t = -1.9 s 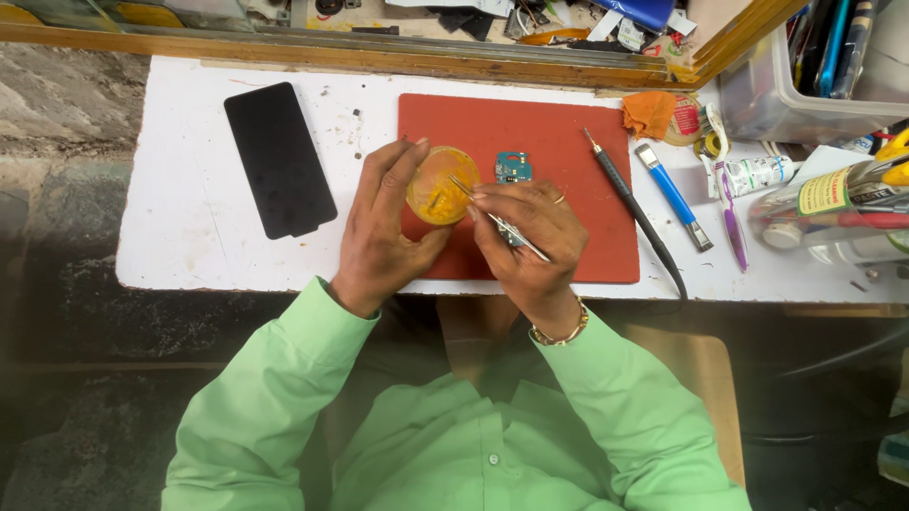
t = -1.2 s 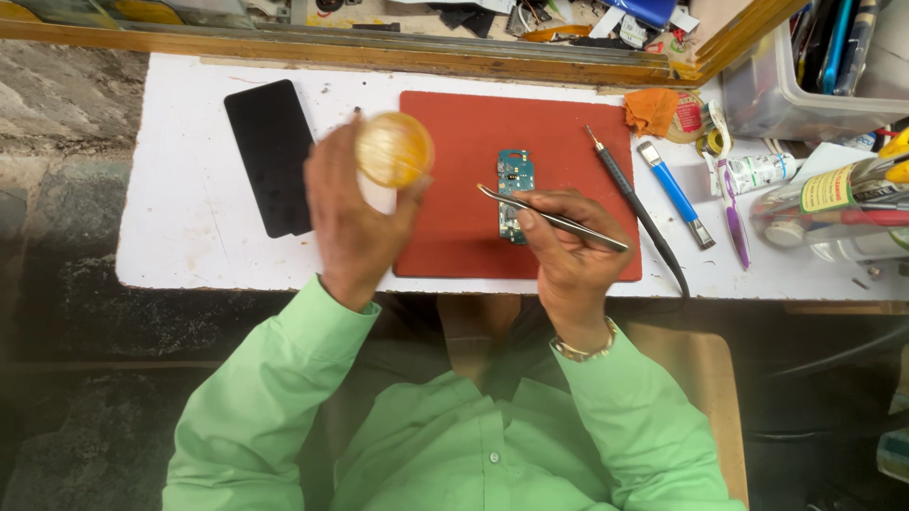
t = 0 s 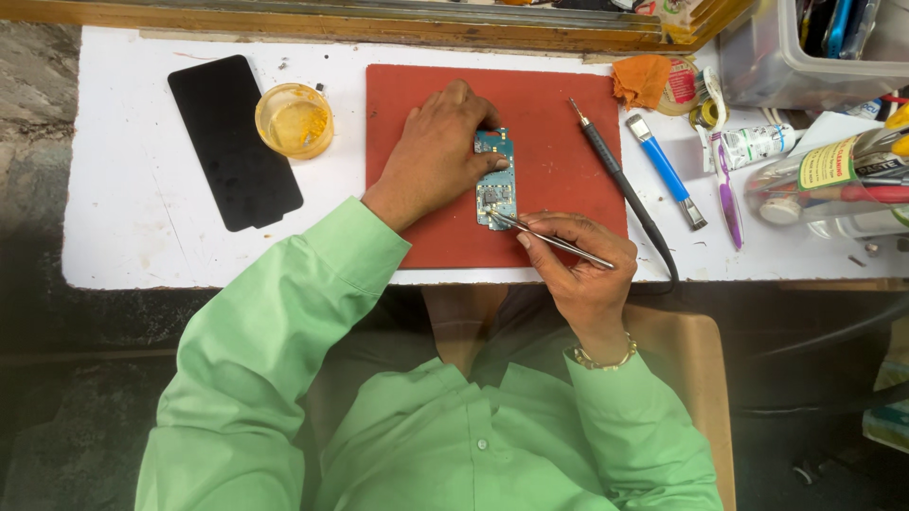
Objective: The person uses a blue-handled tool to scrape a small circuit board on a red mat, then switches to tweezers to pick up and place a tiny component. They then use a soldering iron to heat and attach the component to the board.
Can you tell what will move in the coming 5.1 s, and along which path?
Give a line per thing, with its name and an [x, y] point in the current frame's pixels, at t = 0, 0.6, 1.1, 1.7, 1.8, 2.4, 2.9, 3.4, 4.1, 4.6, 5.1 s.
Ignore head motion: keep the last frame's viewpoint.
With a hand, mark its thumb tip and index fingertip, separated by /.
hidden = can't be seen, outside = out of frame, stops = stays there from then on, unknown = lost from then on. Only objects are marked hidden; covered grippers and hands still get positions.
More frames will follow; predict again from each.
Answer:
curved metal tweezers: [552, 240] [553, 244] [544, 254] [571, 241] [565, 238] [571, 208] [565, 201] [572, 208] [559, 245] stops
left hand: [498, 163]/[491, 125] [501, 163]/[505, 109] [506, 169]/[512, 119] [510, 166]/[515, 119] [511, 166]/[517, 118] [514, 168]/[526, 119] [516, 168]/[526, 116] [514, 165]/[524, 116] stops
right hand: [525, 236]/[531, 219] [527, 241]/[534, 223] [517, 241]/[528, 235] [540, 237]/[548, 222] [538, 234]/[543, 221] [538, 208]/[548, 200] [543, 197]/[545, 197] [546, 205]/[553, 200] [528, 237]/[536, 225] stops

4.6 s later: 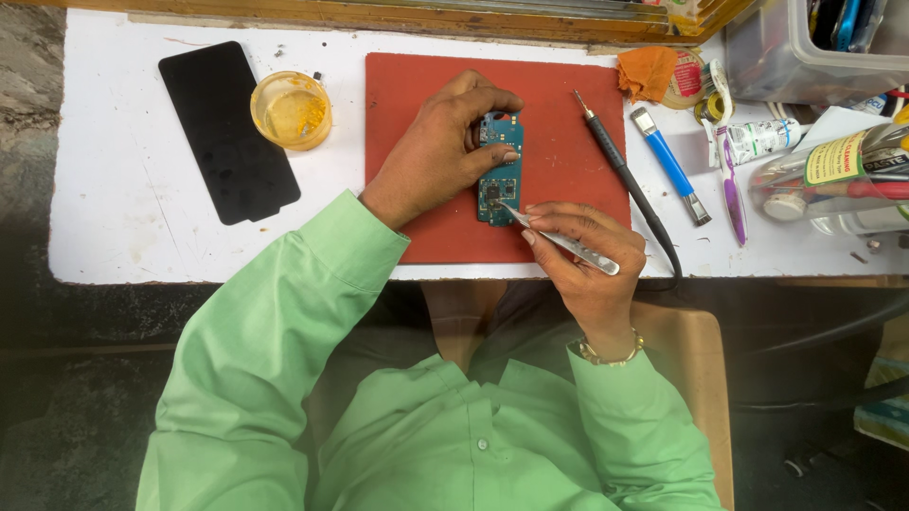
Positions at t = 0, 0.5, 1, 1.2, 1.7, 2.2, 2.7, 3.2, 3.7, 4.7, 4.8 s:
curved metal tweezers: [558, 238] [552, 236] [568, 212] [567, 207] [569, 201] [566, 214] [566, 219] [562, 217] [562, 217] [626, 207] [618, 194]
small blue-green circuit board: [500, 170] [498, 170] [502, 171] [502, 172] [503, 171] [502, 172] [503, 171] [501, 171] [499, 170] [458, 149] [456, 147]
left hand: [513, 158]/[519, 108] [512, 158]/[518, 108] [513, 159]/[522, 110] [514, 158]/[524, 108] [516, 159]/[526, 108] [513, 160]/[523, 108] [515, 158]/[522, 107] [513, 158]/[522, 108] [514, 158]/[521, 106] [463, 127]/[464, 94] [462, 124]/[462, 93]
right hand: [528, 233]/[534, 218] [528, 230]/[535, 215] [536, 206]/[542, 199] [540, 202]/[541, 199] [544, 195]/[544, 194] [536, 210]/[541, 201] [534, 214]/[541, 203] [532, 214]/[539, 203] [532, 213]/[539, 204] [603, 192]/[614, 183] [612, 190]/[610, 176]

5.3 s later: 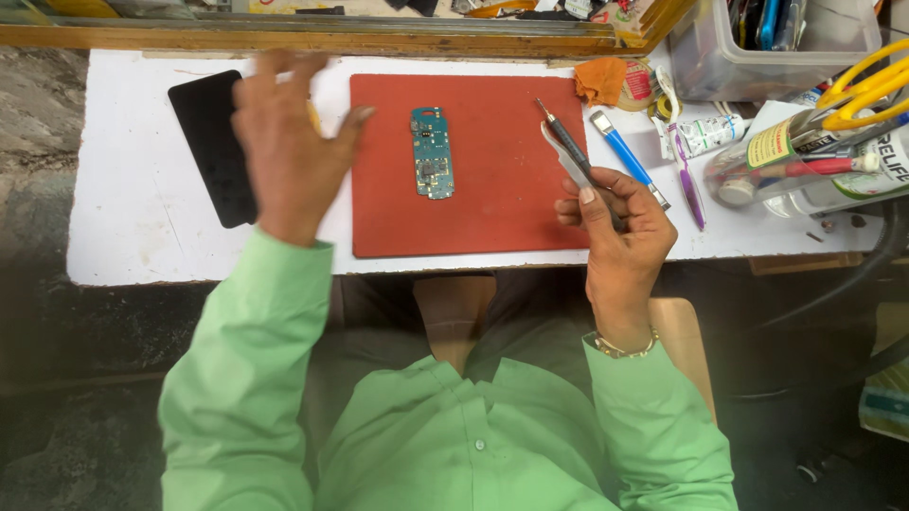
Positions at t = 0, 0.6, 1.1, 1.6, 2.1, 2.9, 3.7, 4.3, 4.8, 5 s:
small round jar of yellow flux: [311, 116] [261, 107] [256, 107] [252, 106] stops
curved metal tweezers: [582, 176] [664, 126] [659, 140] [648, 147] [591, 154] [533, 163] [525, 167] [536, 160] [526, 173] [524, 173]
tiny dark chip component: [311, 98] [311, 98] [373, 126] [432, 152] [488, 177] [516, 193] stops
left hand: [372, 116]/[326, 66] [296, 119]/[253, 70] [308, 85]/[311, 86] [317, 80]/[314, 80] [474, 182]/[485, 178] [507, 194]/[512, 194] [509, 194]/[511, 197] [503, 190]/[509, 194] stops
right hand: [588, 189]/[593, 173] [664, 132]/[675, 128] [661, 147]/[667, 145] [644, 150]/[654, 147] [609, 180]/[615, 165] [525, 188]/[535, 176] [526, 187]/[527, 175] [533, 188]/[532, 170] [519, 194]/[523, 184] [522, 195]/[525, 183]

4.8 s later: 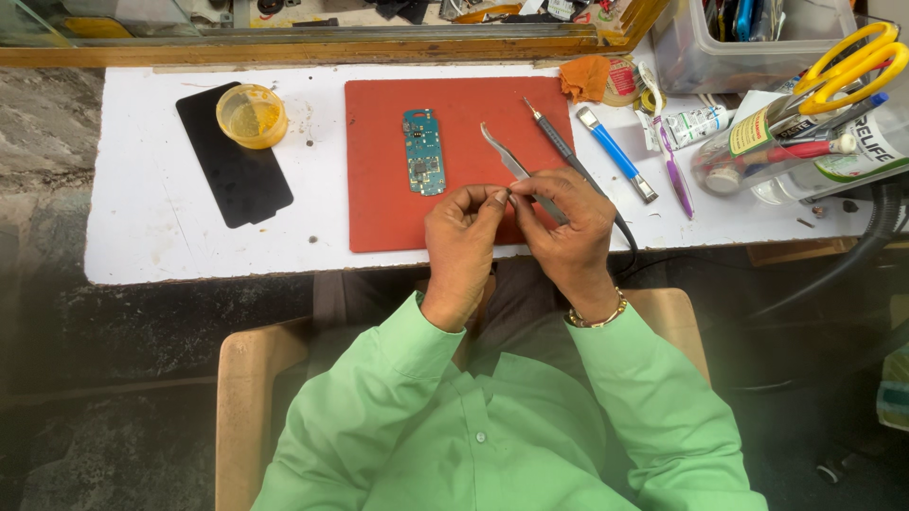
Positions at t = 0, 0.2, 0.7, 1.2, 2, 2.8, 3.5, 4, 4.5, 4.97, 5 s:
small round jar of yellow flux: [251, 116] [251, 116] [251, 116] [251, 116] [251, 116] [190, 121] [181, 146] stops
curved metal tweezers: [521, 173] [520, 173] [502, 178] [526, 167] [691, 176] [660, 200] [563, 219] [554, 221] stops
left hand: [499, 194]/[507, 194] [497, 196]/[503, 194] [478, 221]/[477, 212] [477, 224]/[477, 217] [451, 184]/[398, 154] [225, 137]/[146, 98] [426, 223]/[427, 203] [449, 216]/[446, 203] [481, 189]/[484, 191] stops
right hand: [516, 194]/[519, 183] [519, 194]/[521, 182] [506, 196]/[505, 188] [528, 200]/[524, 178] [736, 177]/[703, 179] [675, 204]/[662, 191] [551, 220]/[551, 204] [544, 222]/[539, 205] stops

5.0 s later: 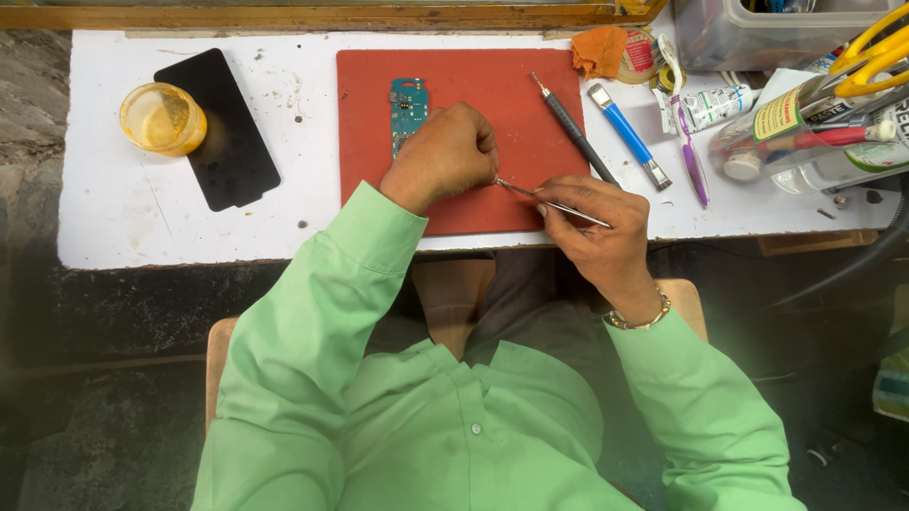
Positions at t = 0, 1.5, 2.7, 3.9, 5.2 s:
curved metal tweezers: [554, 204] [556, 208] [506, 113] [509, 116] [509, 124]
black corded soldering iron: [567, 124] [567, 124] [567, 124] [549, 189] [717, 236]
left hand: [484, 165]/[481, 170] [487, 168]/[483, 170] [487, 189]/[488, 178] [562, 235]/[554, 213] [489, 113]/[512, 99]
right hand: [547, 204]/[540, 188] [551, 209]/[552, 187] [506, 114]/[520, 113] [593, 236]/[596, 219] [760, 302]/[726, 227]

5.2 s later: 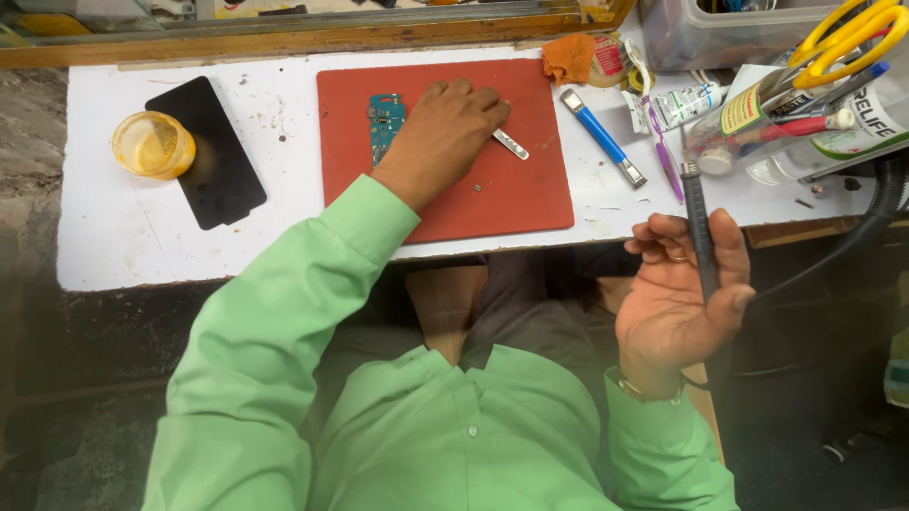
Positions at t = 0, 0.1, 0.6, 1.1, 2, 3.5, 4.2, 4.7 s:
curved metal tweezers: [496, 132] [499, 136] [434, 138] [433, 178] [435, 187] [438, 200] stops
black corded soldering iron: [699, 230] [681, 219] [596, 187] [555, 178] [557, 172] [556, 186] [551, 196] [555, 187]
left hand: [476, 122]/[498, 108] [480, 129]/[484, 128] [445, 159]/[426, 128] [443, 187]/[417, 164] [445, 195]/[423, 176] [451, 210]/[426, 194] stops
right hand: [749, 294]/[712, 221] [717, 282]/[697, 218] [635, 245]/[617, 198] [596, 232]/[581, 200] [606, 239]/[586, 192] [584, 205]/[572, 206] [586, 215]/[572, 214] [584, 216]/[576, 203]

